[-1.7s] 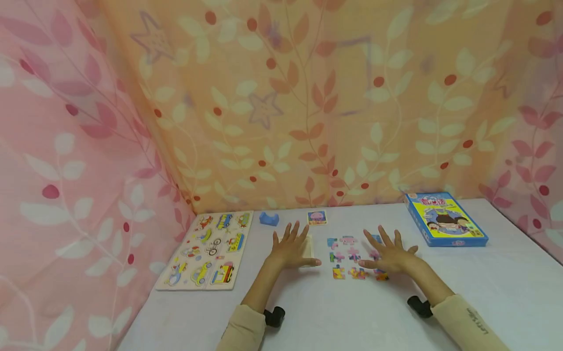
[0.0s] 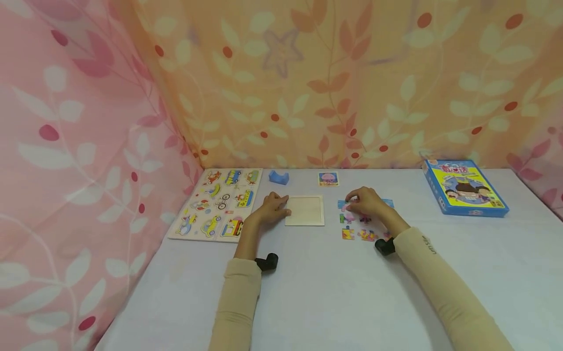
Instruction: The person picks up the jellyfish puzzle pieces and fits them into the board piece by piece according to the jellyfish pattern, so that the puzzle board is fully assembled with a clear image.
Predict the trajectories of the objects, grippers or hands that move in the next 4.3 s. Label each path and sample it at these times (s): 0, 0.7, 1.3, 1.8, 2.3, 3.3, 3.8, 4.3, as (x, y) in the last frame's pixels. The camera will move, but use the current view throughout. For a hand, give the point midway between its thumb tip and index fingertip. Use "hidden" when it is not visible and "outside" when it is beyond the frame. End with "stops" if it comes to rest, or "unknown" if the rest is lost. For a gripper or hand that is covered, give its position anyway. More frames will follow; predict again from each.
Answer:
blue corner jigsaw piece with a pink tab: (343, 205) (306, 198) (294, 201) stops
right hand: (346, 204) (310, 199) (298, 201) (296, 200) (301, 193) (361, 201) stops

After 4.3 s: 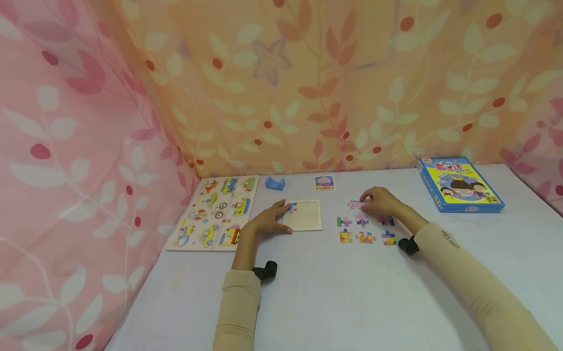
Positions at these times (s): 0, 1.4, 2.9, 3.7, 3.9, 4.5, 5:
pale pink edge jigsaw piece: (356, 205) (300, 206) stops
blue and pink corner jigsaw piece: (384, 203) (384, 203) (384, 203) (384, 203) (384, 203) (386, 204) (366, 197)
right hand: (361, 205) (303, 204) (307, 200) (382, 201) (385, 204) (388, 204) (369, 198)

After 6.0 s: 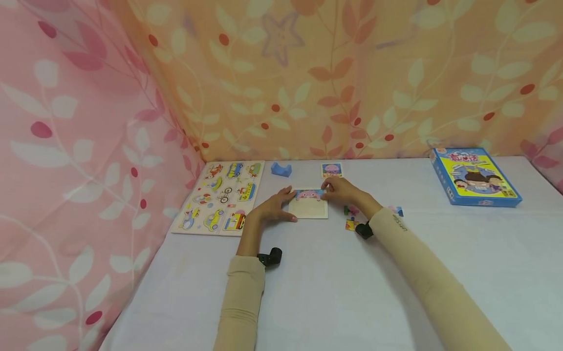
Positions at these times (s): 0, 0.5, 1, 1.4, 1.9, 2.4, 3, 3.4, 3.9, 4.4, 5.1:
green and pink edge jigsaw piece: (349, 210) (349, 210) (349, 210) (349, 210) (349, 210) (349, 210) (350, 211) (350, 212) (350, 210) (350, 210) (309, 204)
right hand: (321, 194) (316, 195) (317, 195) (316, 195) (317, 195) (339, 199) (353, 211) (353, 212) (354, 213) (355, 212) (314, 206)

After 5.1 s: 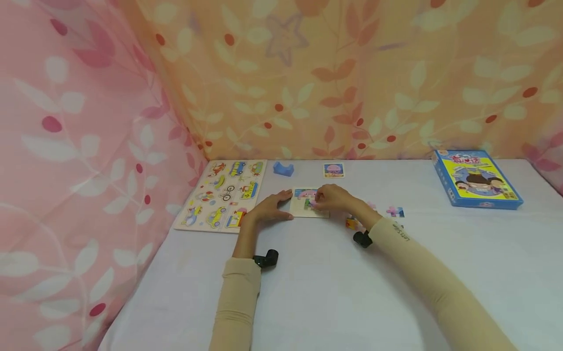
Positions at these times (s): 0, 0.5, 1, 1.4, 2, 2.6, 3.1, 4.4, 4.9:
green and pink edge jigsaw piece: (311, 203) (299, 199) stops
right hand: (316, 205) (302, 201) (297, 202) (297, 201) (301, 197) (301, 201) (297, 199) (300, 195) (300, 194)

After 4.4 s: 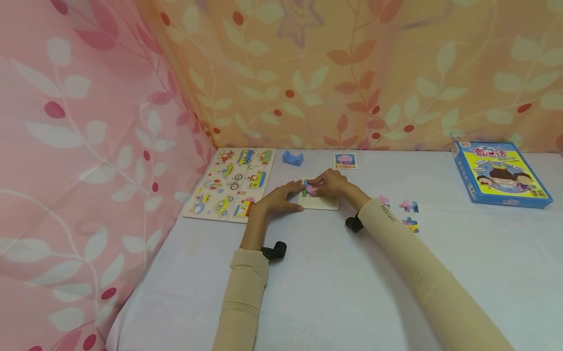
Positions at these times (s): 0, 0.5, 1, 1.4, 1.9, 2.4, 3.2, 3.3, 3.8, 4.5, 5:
pink and purple jigsaw piece: (384, 201) (384, 201) (384, 201) (384, 201) (384, 201) (384, 201) (385, 205) (385, 205) (383, 203) (327, 194) (319, 191)
right hand: (310, 187) (309, 186) (309, 186) (310, 187) (314, 182) (364, 180) (387, 206) (387, 207) (385, 204) (329, 195) (321, 194)

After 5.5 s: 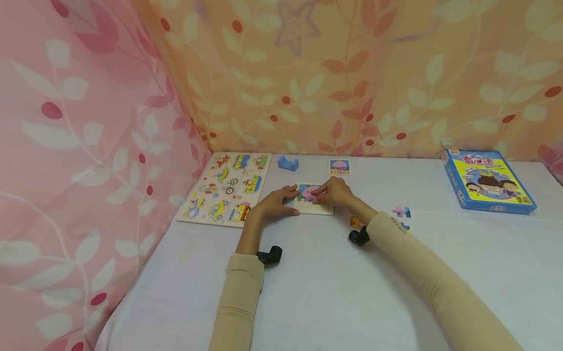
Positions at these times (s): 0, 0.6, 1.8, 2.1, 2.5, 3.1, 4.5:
pink and dark blue edge jigsaw piece: (402, 212) (402, 212) (403, 211) (403, 211) (402, 211) (347, 191) (323, 197)
right hand: (311, 197) (312, 195) (408, 211) (408, 213) (406, 213) (352, 193) (322, 199)

